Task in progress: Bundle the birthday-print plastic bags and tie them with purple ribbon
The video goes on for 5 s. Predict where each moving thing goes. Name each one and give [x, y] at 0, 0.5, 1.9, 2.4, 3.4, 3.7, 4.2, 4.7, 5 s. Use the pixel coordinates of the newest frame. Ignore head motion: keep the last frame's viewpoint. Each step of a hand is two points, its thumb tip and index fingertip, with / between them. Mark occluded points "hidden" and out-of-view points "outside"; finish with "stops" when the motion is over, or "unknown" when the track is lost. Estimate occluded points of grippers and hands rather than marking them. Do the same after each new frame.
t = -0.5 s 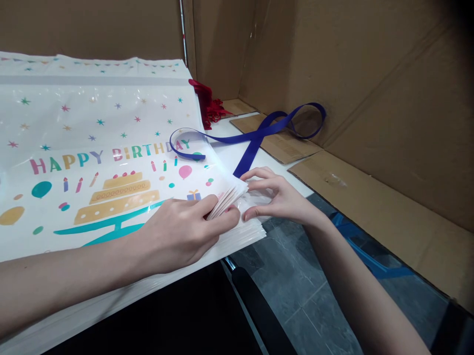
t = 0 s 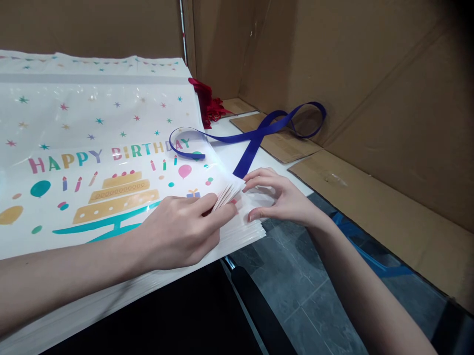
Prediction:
right hand: [246, 219]/[241, 193] [241, 216]/[238, 195] [241, 218]/[238, 200] [245, 210]/[243, 193] [240, 214]/[236, 197] [235, 211]/[236, 196] [237, 216]/[235, 200] [239, 206]/[240, 191] [237, 214]/[235, 198]

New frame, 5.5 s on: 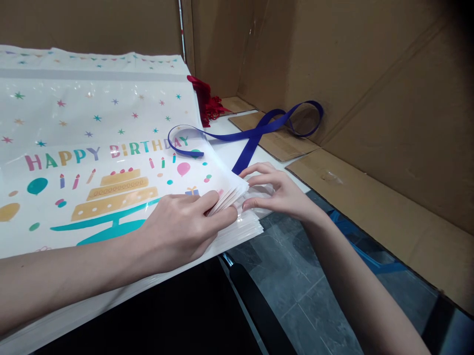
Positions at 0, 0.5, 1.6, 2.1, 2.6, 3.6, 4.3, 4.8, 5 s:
left hand: [214, 218]/[228, 210] [219, 221]/[219, 212] [225, 229]/[227, 207] [214, 220]/[237, 203] [212, 218]/[227, 207] [215, 220]/[223, 210] [215, 220]/[224, 209] [215, 220]/[224, 210] [210, 218]/[224, 210]
right hand: [240, 208]/[237, 193] [234, 208]/[232, 194] [235, 215]/[231, 198] [240, 209]/[236, 194] [231, 204]/[231, 190] [230, 206]/[231, 190] [231, 202]/[231, 190] [232, 207]/[231, 191] [235, 202]/[235, 188]

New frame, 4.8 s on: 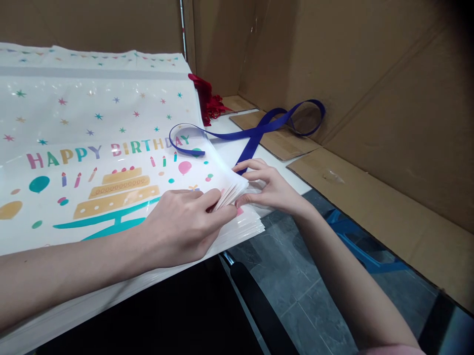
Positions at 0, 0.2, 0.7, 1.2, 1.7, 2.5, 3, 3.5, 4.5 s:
stack of birthday-print plastic bags: [113, 167] [113, 166] [113, 166] [113, 166] [113, 166] [109, 175] stops
left hand: [216, 218]/[226, 208] [212, 217]/[226, 208] [213, 217]/[230, 209] [225, 224]/[223, 207] [219, 218]/[229, 203] [224, 225]/[229, 210] [222, 223]/[238, 208] [222, 224]/[228, 211] [230, 231]/[227, 213]
right hand: [233, 205]/[233, 190] [237, 200]/[236, 187] [255, 199]/[251, 192] [240, 212]/[233, 195] [249, 211]/[244, 195] [241, 216]/[236, 197] [245, 223]/[236, 203] [245, 220]/[236, 202] [239, 214]/[236, 181]

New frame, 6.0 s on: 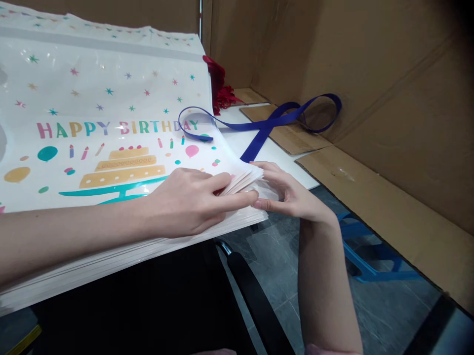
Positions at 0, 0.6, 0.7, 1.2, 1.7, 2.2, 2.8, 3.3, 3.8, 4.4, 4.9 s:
left hand: [228, 203]/[247, 192] [230, 209]/[235, 193] [231, 212]/[235, 194] [227, 205]/[246, 194] [226, 205]/[238, 193] [230, 210]/[236, 194] [231, 210]/[235, 196] [229, 209]/[242, 196] [228, 206]/[242, 194] [228, 207]/[236, 195] [227, 205]/[237, 193]
right hand: [251, 205]/[242, 181] [247, 203]/[241, 186] [246, 202]/[242, 186] [250, 200]/[246, 181] [250, 198]/[249, 178] [248, 201]/[245, 183] [246, 202]/[244, 185] [243, 202]/[244, 183] [249, 199]/[245, 184] [247, 205]/[242, 186] [252, 202]/[252, 183]

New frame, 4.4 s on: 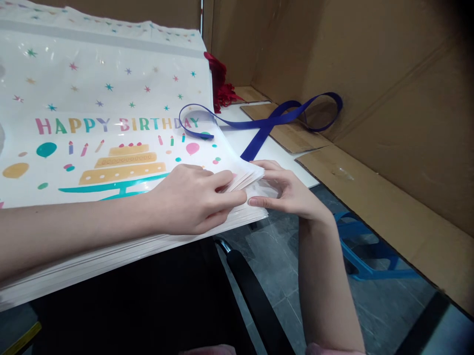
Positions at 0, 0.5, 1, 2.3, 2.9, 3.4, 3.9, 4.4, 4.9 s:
left hand: [229, 204]/[237, 192] [228, 202]/[238, 190] [228, 202]/[236, 192] [224, 199]/[235, 189] stops
right hand: [248, 203]/[243, 183] [253, 199]/[253, 181] [247, 197]/[242, 182] [246, 198]/[240, 185] [242, 191]/[239, 175] [241, 188]/[243, 169] [253, 184]/[244, 180] [242, 191]/[240, 181] [242, 192]/[240, 183]

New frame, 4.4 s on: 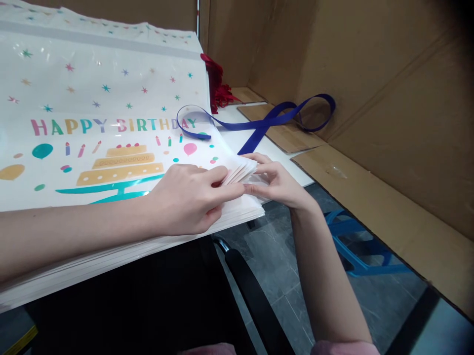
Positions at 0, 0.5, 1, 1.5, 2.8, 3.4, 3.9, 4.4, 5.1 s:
left hand: [219, 198]/[233, 188] [218, 197]/[235, 187] [217, 197]/[230, 189] [221, 197]/[231, 186] [229, 208]/[231, 187] [224, 200]/[231, 187] [230, 203]/[231, 188] [227, 199]/[230, 187] [226, 201]/[229, 188]
right hand: [239, 191]/[237, 181] [239, 192]/[237, 183] [237, 185]/[236, 173] [248, 182]/[238, 183] [252, 185]/[240, 182] [238, 198]/[238, 184] [247, 191]/[243, 184] [236, 199]/[239, 187] [241, 205]/[244, 192]

